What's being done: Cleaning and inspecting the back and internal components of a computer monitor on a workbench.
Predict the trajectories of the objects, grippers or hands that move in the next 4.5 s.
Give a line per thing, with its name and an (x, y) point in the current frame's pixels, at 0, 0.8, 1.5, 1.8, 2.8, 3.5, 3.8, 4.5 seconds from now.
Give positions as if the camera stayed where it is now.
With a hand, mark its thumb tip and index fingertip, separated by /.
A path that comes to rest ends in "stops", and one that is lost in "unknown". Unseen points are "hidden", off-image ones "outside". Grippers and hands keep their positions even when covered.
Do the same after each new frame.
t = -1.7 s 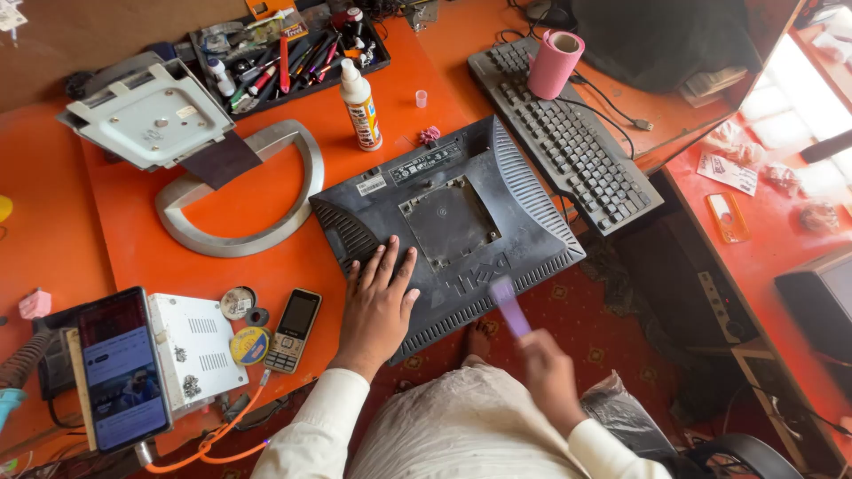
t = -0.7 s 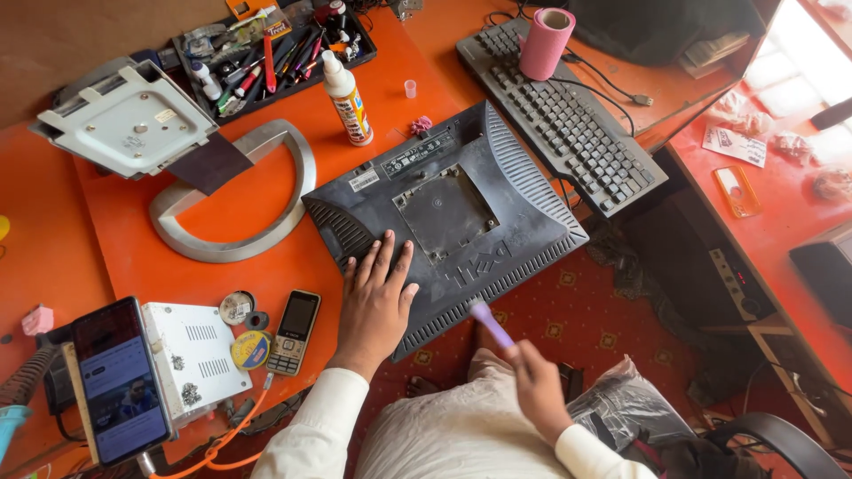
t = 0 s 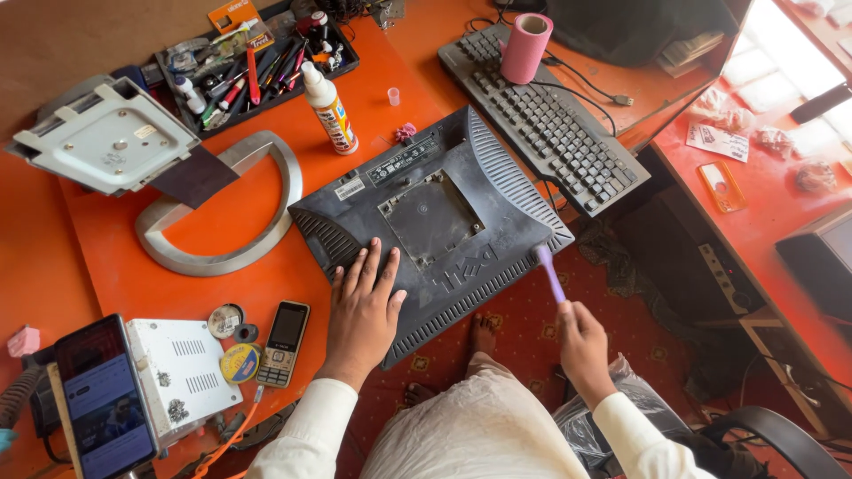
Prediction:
purple toothbrush: (554, 281) (452, 340) (427, 349) (410, 378) (405, 368) (419, 360) (464, 309) (479, 319)
right hand: (560, 304)/(557, 326) (469, 356)/(481, 371) (449, 362)/(463, 371) (435, 387)/(442, 379) (430, 376)/(451, 382) (448, 372)/(454, 371) (481, 328)/(478, 333) (497, 339)/(489, 347)

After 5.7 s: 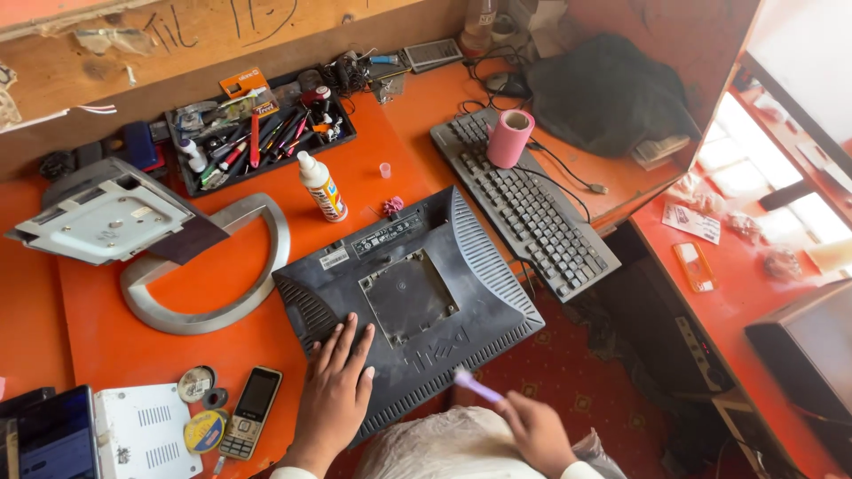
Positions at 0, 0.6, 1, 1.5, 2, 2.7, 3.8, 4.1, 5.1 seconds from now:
purple toothbrush: (485, 391) (528, 342) (418, 343) (315, 373) (331, 365) (325, 365) (279, 472) (279, 472) (293, 422)
white spray bottle with orange label: (324, 189) (324, 189) (324, 189) (324, 189) (438, 218) (528, 308) (370, 338) (318, 307) (404, 274)
left hand: (370, 371)/(371, 326) (370, 372)/(369, 326) (418, 355)/(402, 324) (328, 366)/(355, 371) (345, 367)/(339, 372) (347, 367)/(339, 377) (298, 460)/(302, 469) (300, 461)/(301, 470) (310, 414)/(314, 423)
right hand: (512, 394)/(511, 409) (534, 366)/(525, 371) (457, 351)/(457, 346) (300, 199)/(323, 151) (427, 182)/(419, 202) (475, 268)/(493, 294) (296, 356)/(353, 345) (254, 308)/(310, 317) (335, 269)/(373, 281)

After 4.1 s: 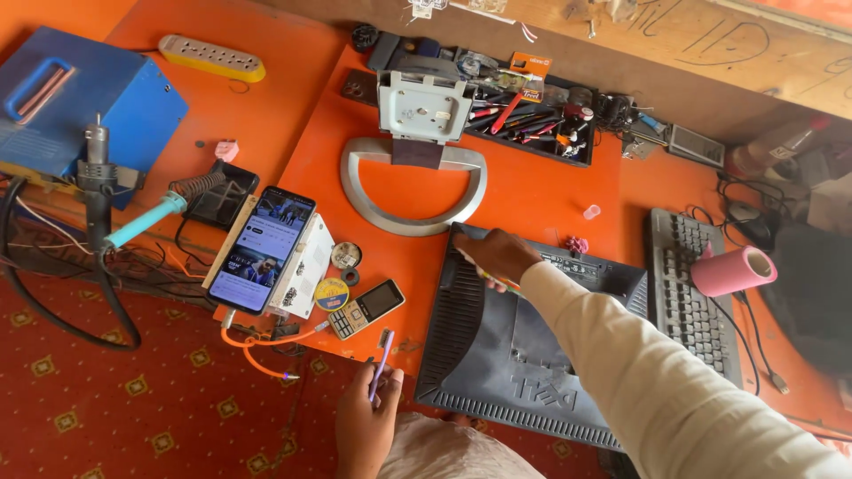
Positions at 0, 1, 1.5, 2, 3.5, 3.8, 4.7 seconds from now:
purple toothbrush: (379, 367) (413, 340) (417, 341) (451, 333) (604, 371) (617, 349) (639, 306)
white spray bottle with orange label: (490, 270) (571, 299) (561, 168) (557, 180) (552, 176) stops
left hand: (400, 373)/(393, 379) (431, 345)/(424, 353) (430, 344)/(426, 350) (460, 330)/(466, 330) (502, 371)/(503, 322) (505, 369)/(501, 319) (506, 371)/(500, 313)
right hand: (453, 236)/(481, 273) (525, 252)/(545, 284) (545, 148)/(564, 146) (541, 174)/(587, 140) (637, 386)/(639, 401) (658, 355)/(656, 369) (665, 324)/(667, 342)

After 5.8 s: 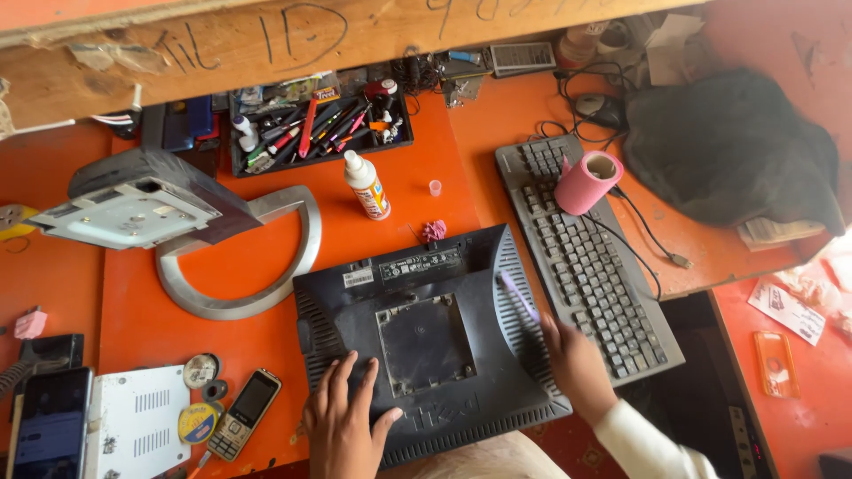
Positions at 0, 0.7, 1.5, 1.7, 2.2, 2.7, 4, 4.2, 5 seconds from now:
purple toothbrush: (524, 303) (536, 315) (548, 340) (534, 349) (524, 241) (503, 230) (390, 370) (363, 352) (351, 312)
left hand: (399, 414)/(373, 357) (398, 409)/(375, 353) (399, 409)/(376, 353) (400, 408)/(375, 351) (400, 408)/(375, 351) (399, 411)/(372, 357) (390, 420)/(342, 379) (369, 447)/(292, 416) (363, 463)/(286, 444)
right hand: (544, 320)/(542, 326) (551, 341)/(548, 349) (566, 356)/(562, 374) (557, 375)/(557, 380) (539, 254)/(540, 289) (517, 230)/(535, 246) (418, 384)/(423, 369) (391, 355)/(377, 336) (398, 305)/(364, 295)

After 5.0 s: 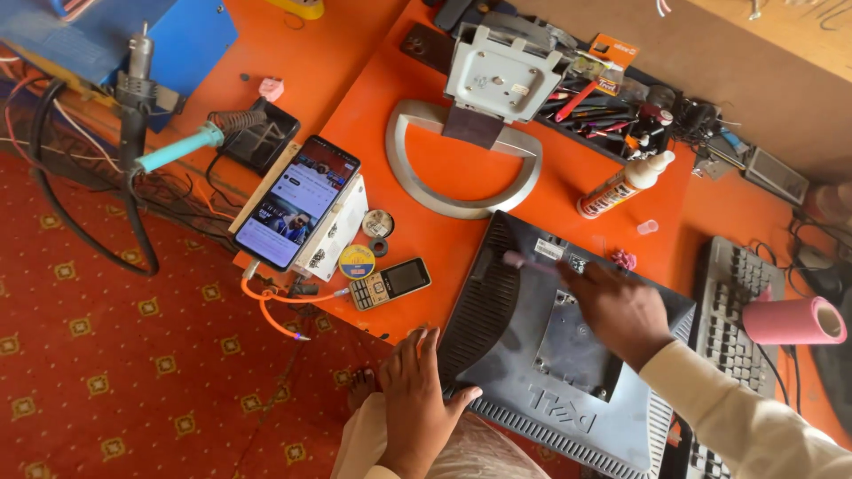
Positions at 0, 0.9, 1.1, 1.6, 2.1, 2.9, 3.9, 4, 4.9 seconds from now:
purple toothbrush: (538, 266) (463, 384) (493, 303) (502, 339) (532, 239) (540, 223) (512, 248) (499, 285) (528, 268)
left hand: (478, 389)/(431, 329) (480, 394)/(417, 333) (480, 393)/(419, 332) (478, 394)/(432, 329) (480, 389)/(440, 323) (484, 389)/(448, 304) stops
right hand: (586, 289)/(562, 261) (523, 392)/(482, 368) (543, 328)/(515, 298) (560, 352)/(526, 330) (561, 270)/(550, 246) (567, 254)/(560, 227) (557, 278)/(531, 242) (547, 308)/(517, 276) (578, 285)/(548, 259)

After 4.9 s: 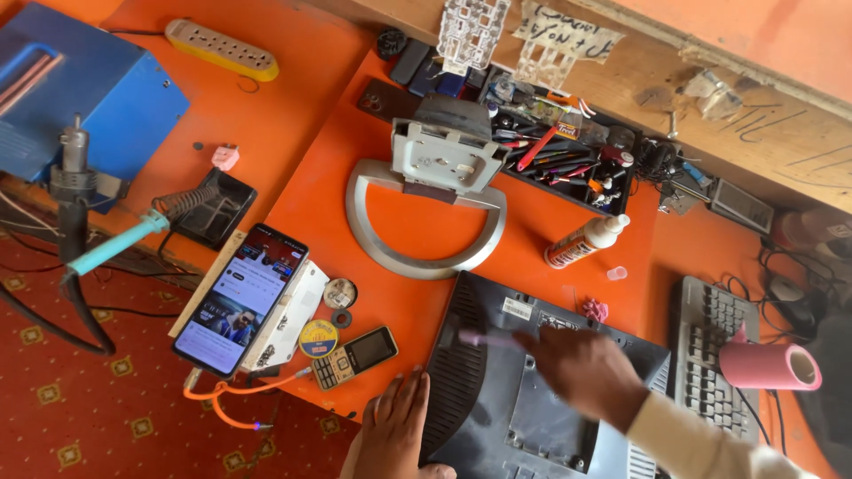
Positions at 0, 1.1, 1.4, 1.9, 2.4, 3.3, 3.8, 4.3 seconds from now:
purple toothbrush: (494, 339) (436, 413) (418, 394) (393, 396) (381, 404) (385, 401) (395, 402) (418, 435)
white spray bottle with orange label: (583, 242) (583, 242) (583, 242) (549, 360) (557, 415) outside (656, 323) (589, 255)
left hand: (454, 469)/(422, 374) (441, 383)/(438, 371) (432, 377)/(444, 393) (410, 400)/(421, 402) (400, 405)/(410, 411) (404, 407)/(411, 408) (403, 406)/(422, 412) (414, 400)/(440, 404)
right hand: (545, 356)/(514, 329) (471, 456)/(471, 403) (575, 243)/(654, 214) (523, 352)/(527, 337) (478, 395)/(523, 414) (558, 451)/outside (622, 295)/(645, 306) (572, 236)/(602, 234)

